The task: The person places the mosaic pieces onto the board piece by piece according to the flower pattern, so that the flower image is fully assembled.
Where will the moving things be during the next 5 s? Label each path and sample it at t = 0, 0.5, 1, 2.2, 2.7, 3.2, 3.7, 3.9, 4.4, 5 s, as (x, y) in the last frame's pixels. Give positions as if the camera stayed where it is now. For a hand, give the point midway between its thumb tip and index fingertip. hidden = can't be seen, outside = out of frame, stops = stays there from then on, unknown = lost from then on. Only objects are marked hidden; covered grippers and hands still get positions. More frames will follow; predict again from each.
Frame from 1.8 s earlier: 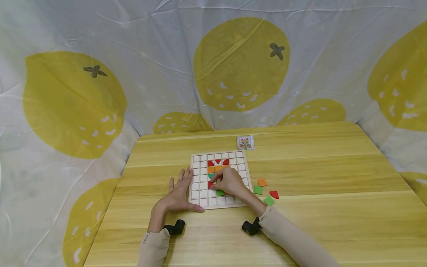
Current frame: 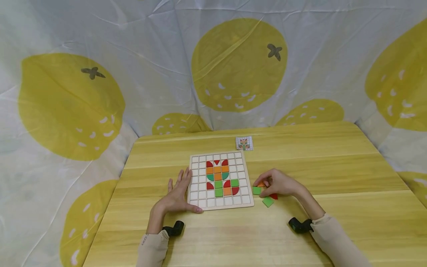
green square mosaic piece: (257, 191) (256, 188) (246, 185) (220, 201) stops
right hand: (254, 193) (254, 190) (242, 188) (217, 204) (216, 204) (221, 195) (252, 176) (258, 179) (267, 196) (266, 195)

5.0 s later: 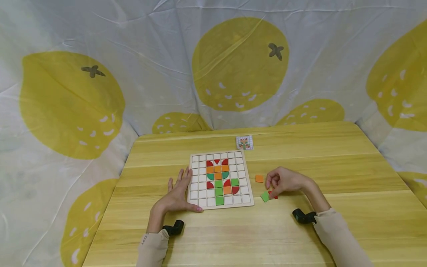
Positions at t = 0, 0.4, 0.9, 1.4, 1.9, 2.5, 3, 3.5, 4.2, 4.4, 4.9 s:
green square mosaic piece: (266, 197) (263, 190) (261, 182) (247, 175) (211, 185) (203, 185) stops
right hand: (266, 194) (261, 190) (260, 185) (244, 178) (208, 187) (199, 187) (199, 187) (207, 181) (253, 171) (256, 175) (255, 179)

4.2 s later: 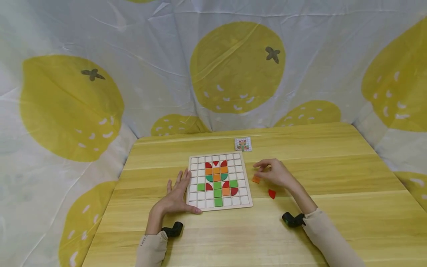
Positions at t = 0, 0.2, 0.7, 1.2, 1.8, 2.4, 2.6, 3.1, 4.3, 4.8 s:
orange square mosaic piece: (256, 179) (256, 179) (256, 180) (254, 182) (247, 178) (216, 191) (213, 194) (211, 195) stops
right hand: (251, 172) (255, 176) (253, 180) (251, 183) (244, 180) (212, 194) (208, 195) (208, 195) (225, 182) (261, 184)

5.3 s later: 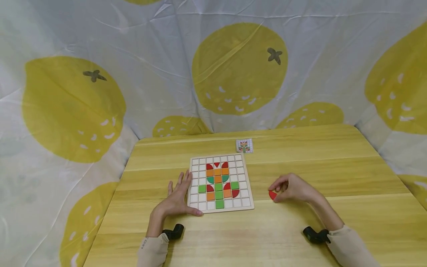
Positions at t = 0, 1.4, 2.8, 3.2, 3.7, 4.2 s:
red quarter-circle mosaic piece: (273, 195) (267, 185) (203, 196) stops
right hand: (269, 196) (264, 188) (201, 199) stops

